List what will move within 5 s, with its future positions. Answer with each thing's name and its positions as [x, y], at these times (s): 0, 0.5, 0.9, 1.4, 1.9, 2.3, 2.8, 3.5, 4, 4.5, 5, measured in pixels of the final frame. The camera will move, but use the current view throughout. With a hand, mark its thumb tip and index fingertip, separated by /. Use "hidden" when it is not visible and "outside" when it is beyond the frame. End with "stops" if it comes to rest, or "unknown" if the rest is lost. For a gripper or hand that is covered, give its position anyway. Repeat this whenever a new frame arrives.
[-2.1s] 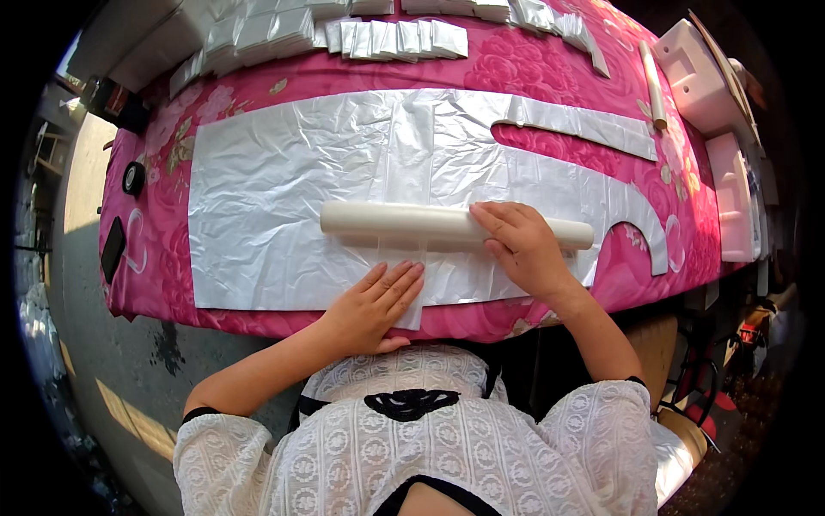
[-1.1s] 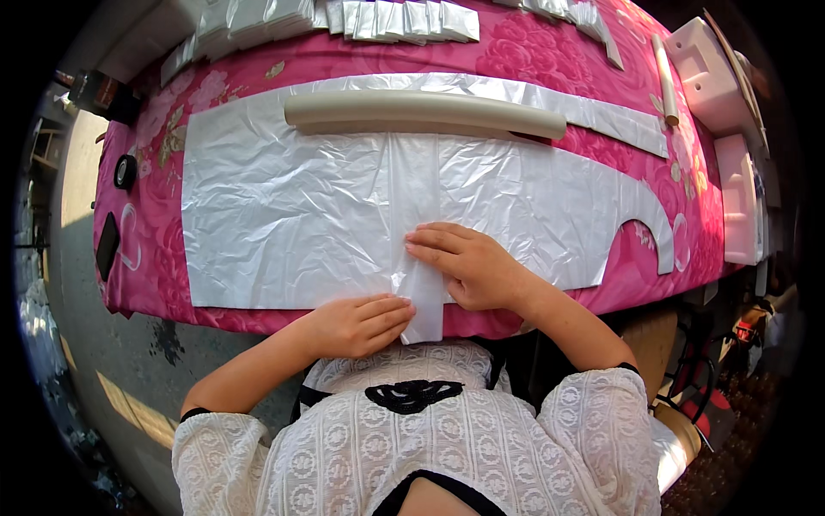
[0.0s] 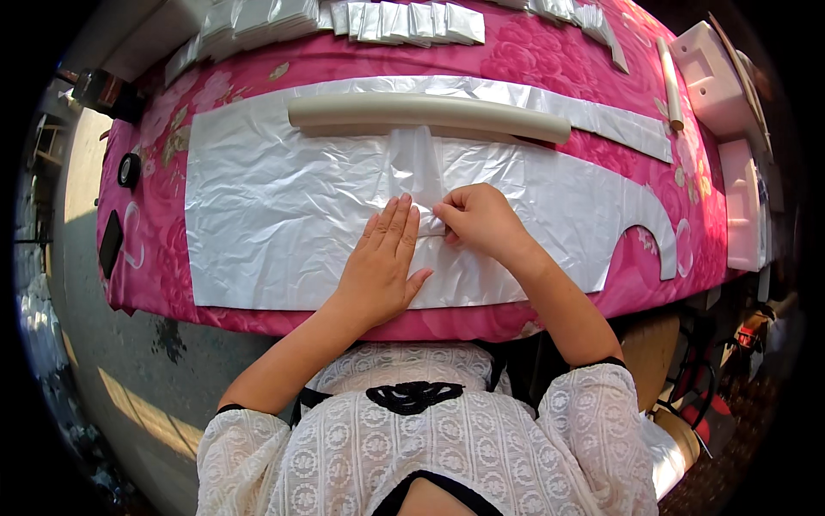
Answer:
folded white plastic apron: [415, 193] [415, 193] [420, 202] [408, 236] [406, 219] [413, 223] [417, 249] [378, 265] [372, 265] [399, 271] [399, 272]
left hand: [424, 269]/[416, 210] [412, 246]/[414, 198] [398, 250]/[420, 224] [400, 271]/[379, 214] [389, 238]/[355, 181] [448, 254]/[403, 180] [437, 300]/[404, 209] [366, 330]/[331, 281] [366, 287]/[332, 237] [390, 321]/[402, 309] [379, 301]/[394, 282]
right hand: [436, 209]/[440, 219] [434, 224]/[422, 187] [448, 220]/[431, 207] [432, 238]/[431, 238] [427, 217]/[440, 232] [428, 222]/[440, 236] [467, 257]/[479, 238] [406, 286]/[412, 238] [405, 280]/[402, 236] [431, 294]/[417, 284] [426, 293]/[412, 277]

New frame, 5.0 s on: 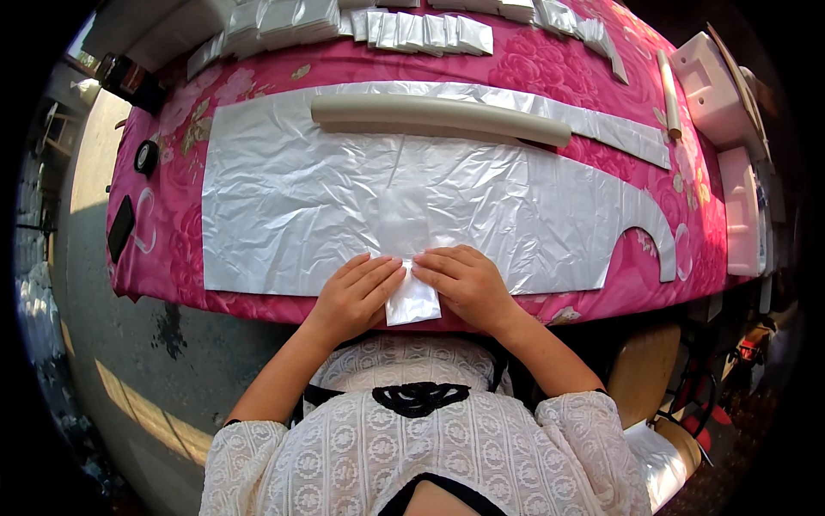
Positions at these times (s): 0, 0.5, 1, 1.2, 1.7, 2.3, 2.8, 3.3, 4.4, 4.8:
folded white plastic apron: [409, 263] [408, 257] [404, 224] [410, 224] [415, 234] [397, 290] [386, 293] [392, 297] [421, 240] [481, 38]
left hand: [388, 292]/[403, 273] [389, 290]/[399, 255] [380, 243]/[360, 195] [429, 264]/[411, 201] [448, 278]/[405, 193] [374, 317]/[388, 267] [392, 322]/[387, 269] [370, 319]/[391, 301] [395, 254]/[399, 225] [405, 228]/[415, 208]
right hand: [434, 285]/[421, 269] [437, 267]/[426, 253] [423, 228]/[433, 236] [425, 229]/[433, 235] [424, 239]/[435, 242] [431, 296]/[428, 272] [411, 324]/[393, 293] [405, 314]/[391, 281] [451, 238]/[442, 233] [499, 40]/[497, 35]

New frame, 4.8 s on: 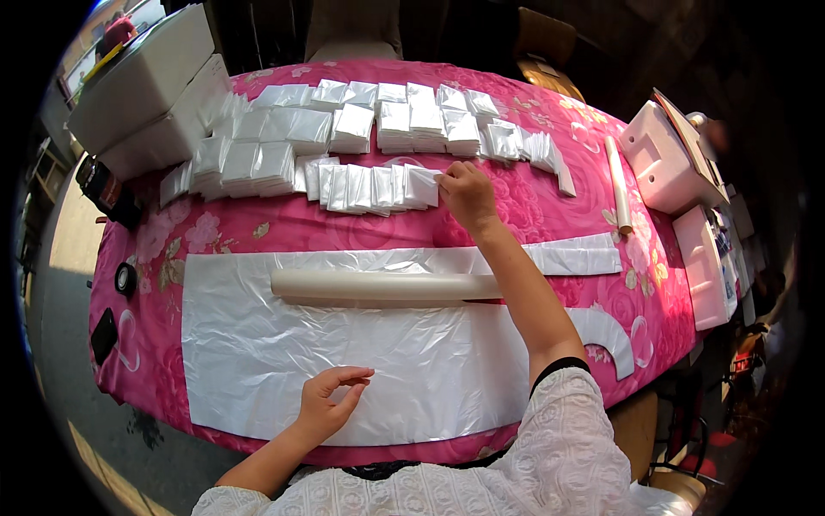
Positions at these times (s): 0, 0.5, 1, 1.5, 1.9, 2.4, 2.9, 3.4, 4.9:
bunch of folded white plastic aprons: [370, 186] [370, 186] [372, 190] [361, 190] [362, 190] [371, 196] [369, 359] [377, 358] [327, 168]
left hand: [361, 386]/[368, 370] [313, 218]/[300, 190] [346, 188]/[299, 169] [354, 181]/[315, 157] [370, 179]/[321, 165] [372, 199]/[319, 165] [401, 399]/[347, 321] [401, 387]/[358, 327] [328, 172]/[309, 143]
right hand: [440, 184]/[438, 178] [426, 204]/[432, 175] [415, 218]/[433, 167] [368, 221]/[388, 167] [365, 220]/[387, 169] [368, 229]/[412, 159] [371, 383]/[386, 311] [376, 377]/[376, 325] [323, 177]/[324, 192]

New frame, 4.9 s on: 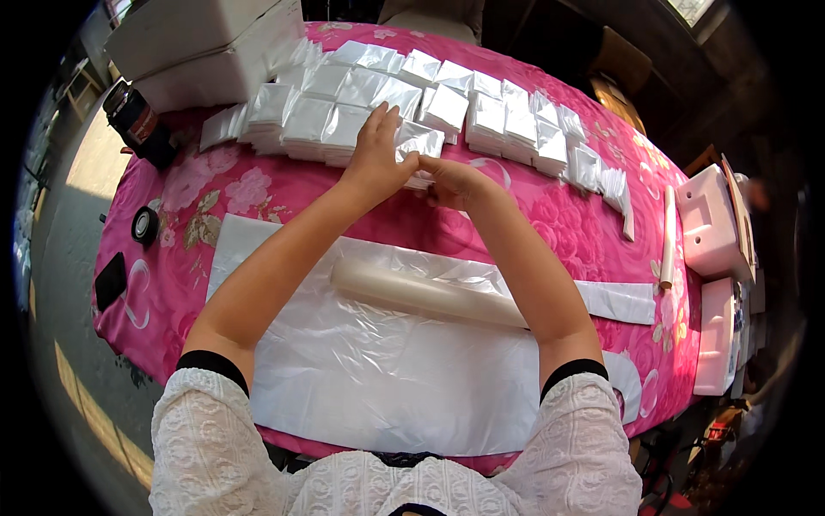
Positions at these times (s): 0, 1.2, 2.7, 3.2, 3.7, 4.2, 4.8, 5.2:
long white plastic tube: [441, 298] [441, 298] [463, 387] [479, 415] [478, 410] [477, 407] [478, 410] [482, 418]
bunch of folded white plastic aprons: [415, 152] [389, 148] stops
thin white plastic apron sheet: [404, 350] [404, 350] [411, 313] [442, 382] [424, 337] [418, 329] [425, 356] [433, 343]
left hand: [413, 155]/[397, 117] [371, 233]/[379, 186] [474, 435]/[484, 385] [497, 426]/[501, 402] [286, 349]/[287, 343] [242, 326]/[240, 309] [453, 389]/[466, 355] [455, 393]/[463, 356]
right hand: [404, 159]/[399, 174] [438, 200]/[444, 183] [625, 376]/[629, 369] [526, 431]/[536, 422] [455, 474]/[483, 459] [453, 477]/[461, 470] [454, 473]/[462, 472] [522, 303]/[490, 320]

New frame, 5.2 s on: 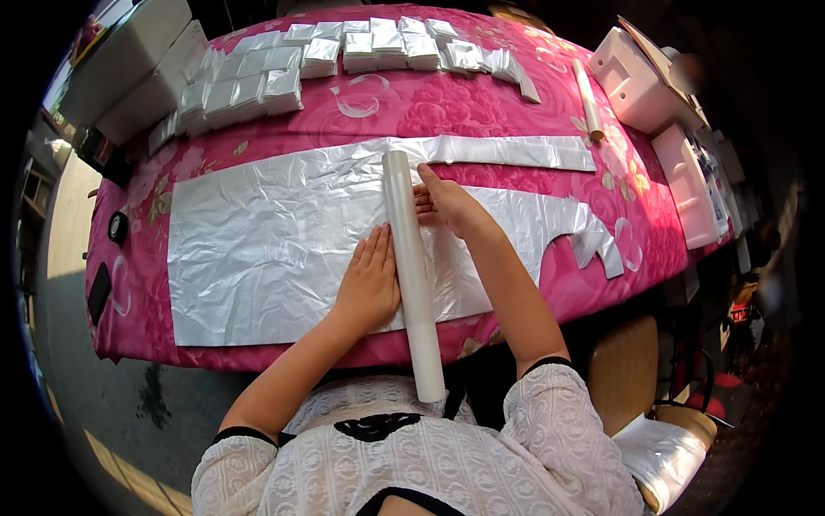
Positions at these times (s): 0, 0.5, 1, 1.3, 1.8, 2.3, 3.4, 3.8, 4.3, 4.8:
long white plastic tube: [411, 271] [411, 271] [411, 271] [411, 271] [411, 271] [411, 271] [411, 274] [322, 278] [247, 291] [186, 291]
thin white plastic apron sheet: [361, 236] [359, 236] [345, 237] [347, 212] [348, 240] [337, 246] [378, 241] [326, 244] [255, 249] [198, 250]
left hand: [394, 274]/[388, 234] [391, 276]/[387, 237] [388, 249]/[375, 203] [351, 213]/[346, 198] [203, 267]/[199, 262] [181, 282]/[172, 266] [356, 196]/[353, 176] [157, 278]/[202, 262] [185, 377]/[216, 365] [236, 377]/[184, 353]
right hand: [421, 165]/[407, 199] [538, 123]/[519, 108] [567, 91]/[556, 69] [351, 241]/[339, 161] [637, 142]/[623, 145] [442, 256]/[442, 205] [425, 282]/[409, 232] [281, 383]/[240, 335] [265, 301]/[237, 273] [158, 276]/[136, 250]

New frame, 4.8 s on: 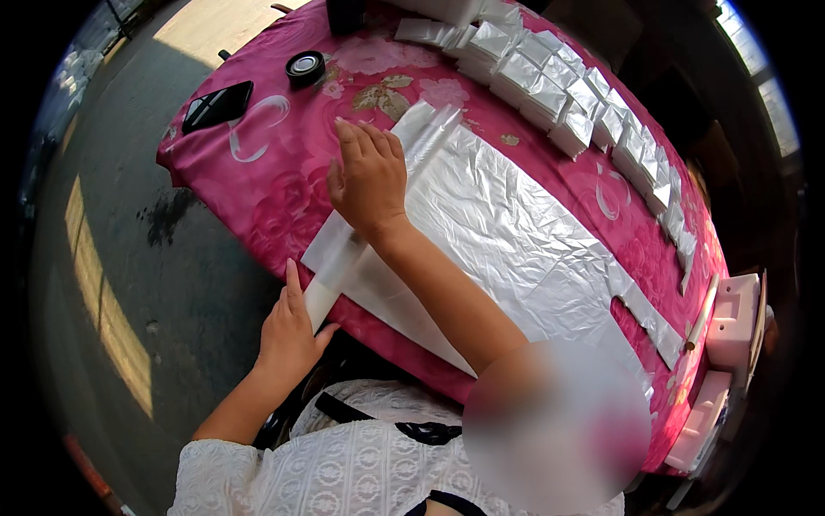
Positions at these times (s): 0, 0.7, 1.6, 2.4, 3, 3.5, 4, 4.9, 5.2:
long white plastic tube: [363, 217] [506, 285] [458, 341] [432, 349] [483, 351] [533, 319] [573, 320] [583, 251] [586, 262]
thin white plastic apron sheet: [392, 179] [534, 231] [489, 312] [503, 319] [526, 299] [538, 292] [523, 310] [513, 312] [517, 319]
left hand: [339, 330]/[299, 266] [452, 405]/[459, 369] [415, 390]/[414, 387] [381, 401]/[383, 390] [459, 351]/[485, 328] [464, 397]/[500, 351] [462, 407]/[502, 364] [462, 398]/[497, 381] [448, 396]/[478, 386]
right hand: [338, 169]/[338, 123] [547, 229]/[534, 196] [608, 268]/[605, 260] [591, 281]/[587, 282] [600, 265]/[596, 265] [594, 251]/[590, 247] [572, 342]/[590, 317] [583, 262]/[591, 236] [528, 355]/[522, 333]

